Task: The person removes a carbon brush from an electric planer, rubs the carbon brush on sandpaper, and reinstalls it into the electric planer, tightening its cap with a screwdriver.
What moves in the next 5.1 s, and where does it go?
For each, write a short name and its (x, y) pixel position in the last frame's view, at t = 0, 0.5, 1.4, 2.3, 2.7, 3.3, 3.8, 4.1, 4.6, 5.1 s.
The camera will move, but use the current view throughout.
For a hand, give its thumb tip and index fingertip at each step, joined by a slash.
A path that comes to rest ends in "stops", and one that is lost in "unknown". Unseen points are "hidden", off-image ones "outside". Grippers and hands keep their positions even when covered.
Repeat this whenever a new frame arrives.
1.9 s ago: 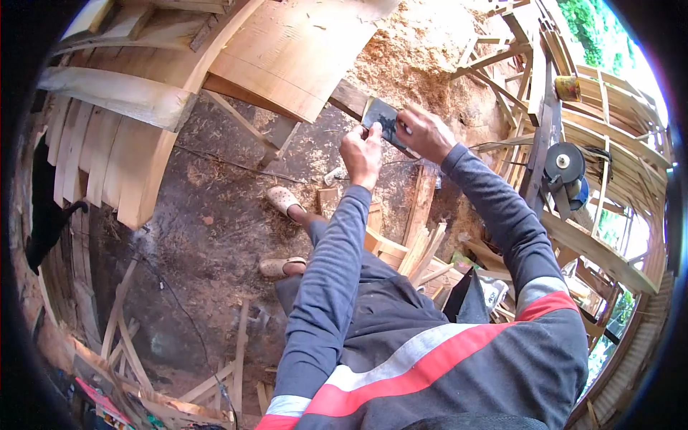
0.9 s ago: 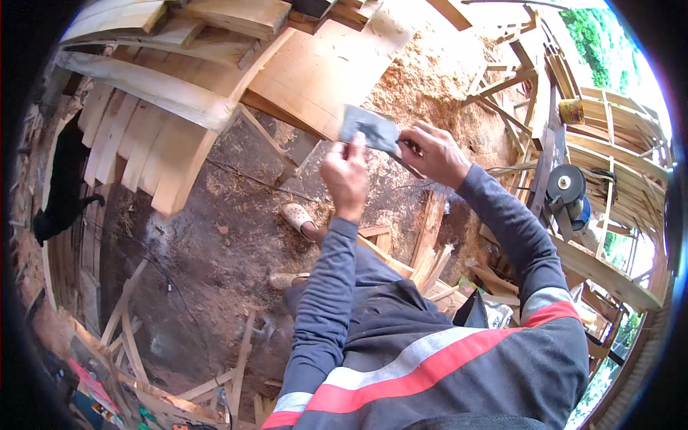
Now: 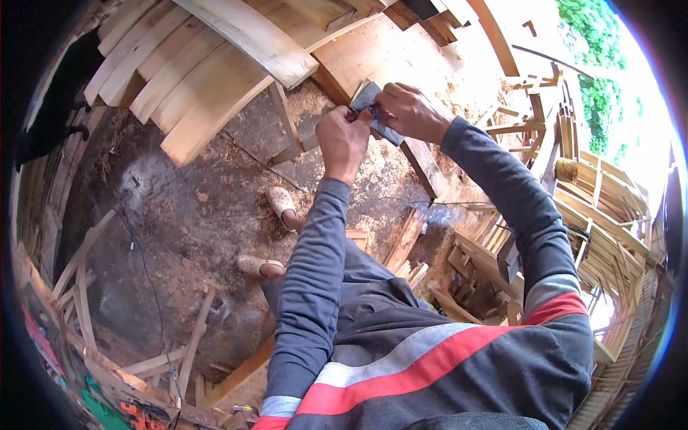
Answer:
small carbon brush: hidden hidden (494, 328) outside outside outside outside outside stops
left hand: (370, 110)/(359, 124) (371, 112)/(360, 127) (488, 346)/(510, 339) outside outside outside outside outside outside outside
right hand: (384, 118)/(380, 106) (410, 146)/(409, 136) (499, 307)/(477, 323) outside outside outside outside outside outside/(162, 427) (158, 428)/(158, 427)

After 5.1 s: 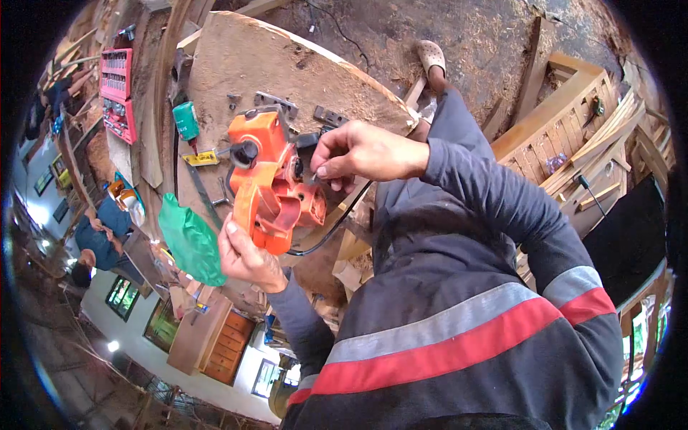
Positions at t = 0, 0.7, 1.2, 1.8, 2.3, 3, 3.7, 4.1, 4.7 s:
small carbon brush: (314, 177) (316, 255) hidden hidden hidden hidden (318, 263) (332, 249) (346, 232)
orange electric planer: (268, 181) (293, 224) (294, 226) (294, 234) (289, 240) (288, 236) (289, 232) (299, 220) (309, 207)
left hand: (230, 223)/(235, 211) (264, 300)/(264, 283) (260, 302)/(265, 285) (261, 309)/(267, 292) (262, 313)/(265, 292) (265, 309)/(267, 290) (266, 308)/(266, 289) (271, 300)/(271, 282) (277, 281)/(277, 267)
right hand: (321, 174)/(320, 177) (331, 258)/(325, 252) (325, 278)/(313, 270) (322, 286)/(309, 276) (319, 282)/(305, 273) (318, 284)/(307, 279) (331, 269)/(318, 258) (350, 257)/(339, 243) (353, 232)/(357, 229)

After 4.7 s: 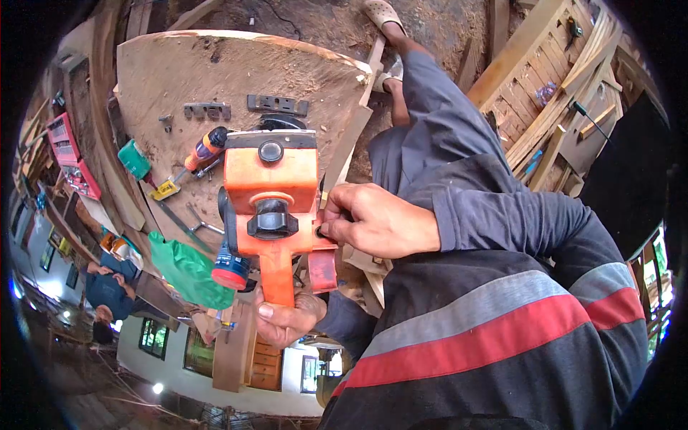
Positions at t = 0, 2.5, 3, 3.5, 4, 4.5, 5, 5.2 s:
small carbon brush: (320, 231) (320, 231) (324, 216) (322, 213) (319, 210) (317, 208) hidden hidden
orange electric planer: (273, 212) hidden (272, 200) (269, 198) (274, 188) (264, 189) stops
right hand: (328, 229)/(335, 224) (332, 226)/(338, 224) (337, 222)/(325, 210) (347, 224)/(321, 211) (350, 225)/(318, 209) (339, 211)/(319, 199) (337, 207)/(317, 199) (343, 208)/(317, 201)

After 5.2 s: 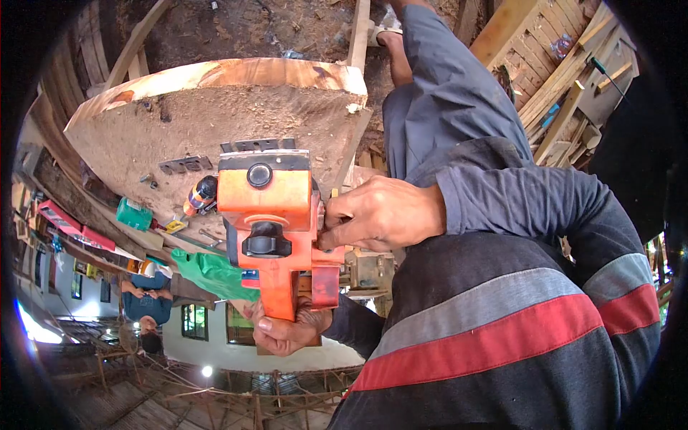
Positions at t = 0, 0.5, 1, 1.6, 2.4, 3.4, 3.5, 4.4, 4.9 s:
left hand: (255, 322)/(264, 310) (256, 322)/(265, 310) (256, 321)/(261, 308) (256, 322)/(265, 307) (257, 321)/(264, 306) (259, 322)/(257, 303) (262, 324)/(255, 303) stops
right hand: (355, 240)/(327, 243) (354, 246)/(327, 238) (348, 248)/(332, 239) (344, 252)/(331, 242) (357, 258)/(329, 247) (349, 248)/(331, 241) (346, 248)/(330, 239) (361, 246)/(329, 239) (337, 252)/(329, 243)

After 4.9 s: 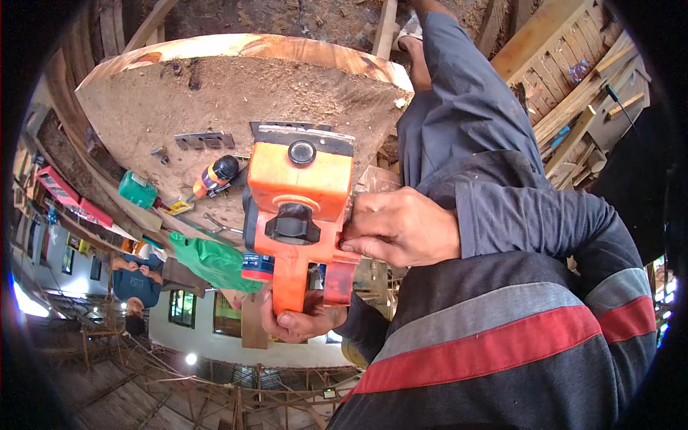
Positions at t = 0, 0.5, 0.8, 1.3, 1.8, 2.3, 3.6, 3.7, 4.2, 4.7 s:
right hand: (358, 248)/(350, 238) (381, 238)/(346, 240) (374, 245)/(352, 237) (383, 247)/(355, 238) (368, 256)/(352, 242) (373, 233)/(348, 235) (369, 252)/(353, 240) (373, 255)/(354, 240) (379, 252)/(357, 245) (380, 256)/(369, 247)

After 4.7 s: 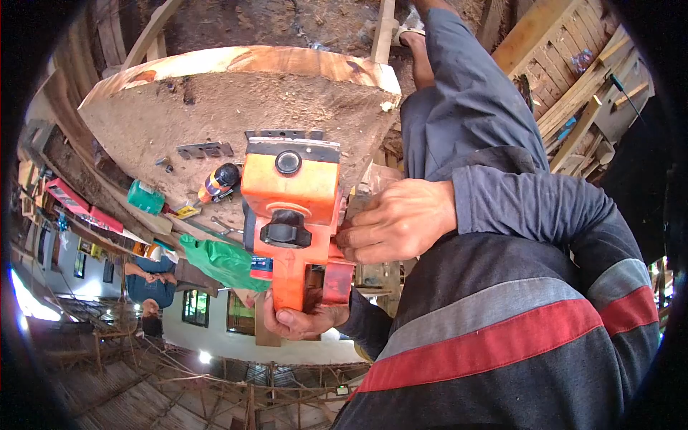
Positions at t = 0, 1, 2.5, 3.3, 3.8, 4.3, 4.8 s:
orange electric planer: (287, 223) (291, 222) (297, 222) stops
right hand: (378, 256)/(367, 248) (375, 255)/(370, 243) (375, 262)/(370, 248) (374, 248)/(365, 236) (370, 245)/(364, 239) (365, 248)/(349, 240) (372, 247)/(354, 236)

